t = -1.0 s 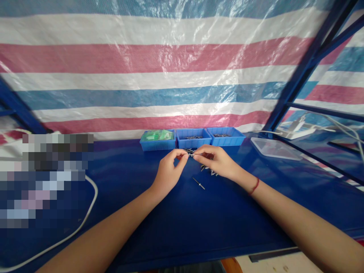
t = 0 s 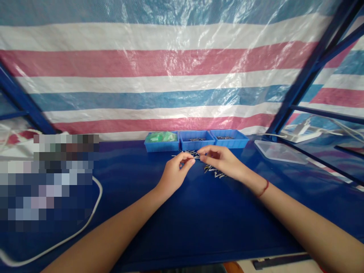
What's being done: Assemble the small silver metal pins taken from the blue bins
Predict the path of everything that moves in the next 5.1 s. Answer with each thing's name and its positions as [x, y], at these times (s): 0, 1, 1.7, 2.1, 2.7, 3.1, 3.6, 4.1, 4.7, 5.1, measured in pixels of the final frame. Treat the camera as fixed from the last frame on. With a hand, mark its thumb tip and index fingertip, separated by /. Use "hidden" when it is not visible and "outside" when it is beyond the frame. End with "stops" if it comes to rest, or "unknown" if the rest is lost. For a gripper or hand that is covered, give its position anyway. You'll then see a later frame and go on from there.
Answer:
pile of silver metal pins: [209, 167] [209, 167] [209, 167] [209, 167] [205, 159] [198, 159] [187, 158] [204, 168] stops
left hand: [193, 161]/[194, 160] [191, 158]/[191, 157] [193, 160]/[194, 160] [205, 174]/[209, 166] [192, 166]/[189, 155] [191, 164]/[189, 154] [176, 159]/[181, 154] [180, 159]/[184, 161] [186, 154]/[185, 148] [185, 152]/[184, 152]
right hand: [200, 156]/[198, 154] [196, 161]/[197, 162] [200, 160]/[200, 159] [227, 131]/[228, 135] [205, 176]/[206, 153] [196, 169]/[193, 155] [182, 165]/[181, 156] [190, 163]/[187, 164] [189, 153]/[188, 157] [188, 154]/[187, 159]

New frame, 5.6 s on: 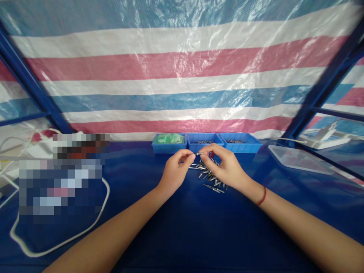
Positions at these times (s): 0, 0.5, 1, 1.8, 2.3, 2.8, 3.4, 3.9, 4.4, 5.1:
silver metal pin: hidden hidden [192, 158] [201, 158] [202, 145] [230, 141] hidden hidden hidden hidden
silver metal pin: hidden hidden hidden hidden hidden hidden [197, 156] [198, 155] [197, 155] [237, 140]
left hand: [194, 156]/[194, 157] [187, 164]/[185, 163] [190, 160]/[190, 163] [202, 161]/[202, 161] [200, 161]/[196, 149] [203, 178]/[201, 178] [194, 157]/[195, 159] [195, 158]/[196, 160] [197, 158]/[197, 156] [207, 183]/[208, 181]
right hand: [203, 156]/[200, 157] [242, 132]/[241, 133] [210, 151]/[207, 153] [206, 158]/[205, 160] [207, 150]/[206, 155] [232, 135]/[231, 141] [200, 157]/[198, 156] [203, 153]/[201, 153] [204, 157]/[201, 158] [238, 134]/[238, 140]

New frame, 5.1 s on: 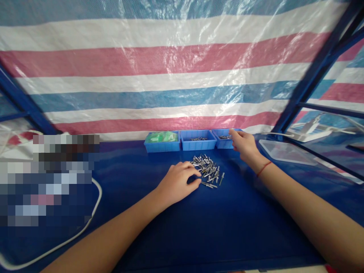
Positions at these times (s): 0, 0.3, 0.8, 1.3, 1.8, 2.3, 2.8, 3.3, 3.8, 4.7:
silver metal pin: hidden hidden [191, 156] [192, 156] [191, 151] [212, 133] hidden hidden hidden hidden
silver metal pin: hidden hidden hidden hidden hidden hidden hidden [189, 163] [190, 158] [189, 152]
left hand: [200, 180]/[201, 178] [201, 180]/[199, 184] [192, 159]/[189, 151] [191, 158]/[191, 159] [185, 152]/[185, 152] [197, 166]/[197, 162] [207, 183]/[205, 184] [187, 161]/[188, 163] [188, 159]/[190, 160] [185, 155]/[187, 156]
right hand: [229, 130]/[230, 137] [215, 136]/[214, 140] [193, 160]/[190, 164] [191, 160]/[188, 163] [196, 153]/[195, 154] [214, 135]/[213, 137] [218, 136]/[219, 133] [194, 166]/[190, 169] [190, 162]/[187, 166] [194, 154]/[193, 155]

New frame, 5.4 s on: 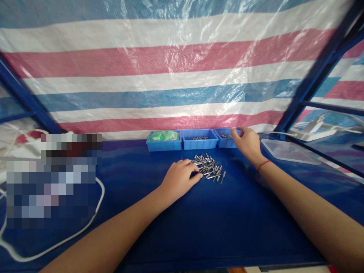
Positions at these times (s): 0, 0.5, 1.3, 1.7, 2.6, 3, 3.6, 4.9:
silver metal pin: hidden [193, 162] [193, 156] [192, 150] hidden hidden hidden hidden
left hand: [201, 174]/[199, 174] [190, 163]/[189, 165] [190, 156]/[191, 157] [186, 153]/[187, 152] [186, 162]/[186, 165] [188, 156]/[190, 159] [192, 157]/[192, 156] [191, 165]/[190, 166]
right hand: [233, 129]/[236, 128] [200, 161]/[195, 159] [193, 161]/[190, 161] [198, 151]/[196, 152] [220, 135]/[218, 134] [195, 154]/[193, 154] [194, 153]/[192, 153] [219, 134]/[218, 141]

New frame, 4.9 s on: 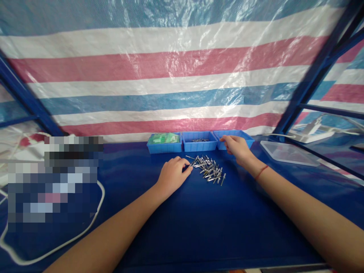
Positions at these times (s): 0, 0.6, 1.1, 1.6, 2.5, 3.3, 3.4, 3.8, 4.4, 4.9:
silver metal pin: hidden hidden hidden hidden hidden [191, 153] [192, 152] [190, 153] [215, 134] [213, 137]
left hand: [191, 167]/[190, 168] [188, 156]/[190, 158] [191, 157]/[193, 155] [189, 156]/[189, 154] [190, 163]/[191, 165] [187, 155]/[189, 156] [189, 156]/[190, 153] [190, 155]/[189, 155] [188, 155]/[190, 156] [194, 168]/[199, 163]
right hand: [219, 136]/[218, 143] [195, 155]/[194, 156] [196, 154]/[195, 155] [197, 155]/[195, 158] [226, 132]/[221, 141] [196, 152]/[196, 155] [196, 153]/[195, 155] [196, 156]/[192, 160] [212, 139]/[209, 142] [215, 137]/[214, 144]

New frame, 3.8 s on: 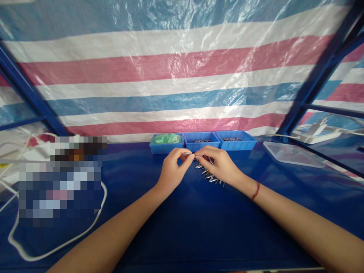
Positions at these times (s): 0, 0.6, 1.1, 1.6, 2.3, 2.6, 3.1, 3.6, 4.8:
silver metal pin: [192, 154] [217, 134] [215, 137] hidden hidden hidden hidden hidden hidden
silver metal pin: hidden hidden hidden hidden [196, 159] [196, 158] [192, 158] [227, 139] hidden
left hand: [192, 156]/[191, 155] [190, 156]/[192, 156] [196, 168]/[201, 163] [197, 171]/[198, 169] [190, 161]/[196, 160] [193, 160]/[197, 160] [195, 160]/[196, 160] [201, 171]/[206, 168] [196, 161]/[199, 158]
right hand: [198, 157]/[194, 161] [214, 140]/[211, 143] [217, 138]/[216, 144] [204, 148]/[204, 157] [198, 163]/[196, 163] [197, 158]/[198, 160] [198, 162]/[196, 164] [230, 131]/[228, 140] [196, 157]/[196, 158]

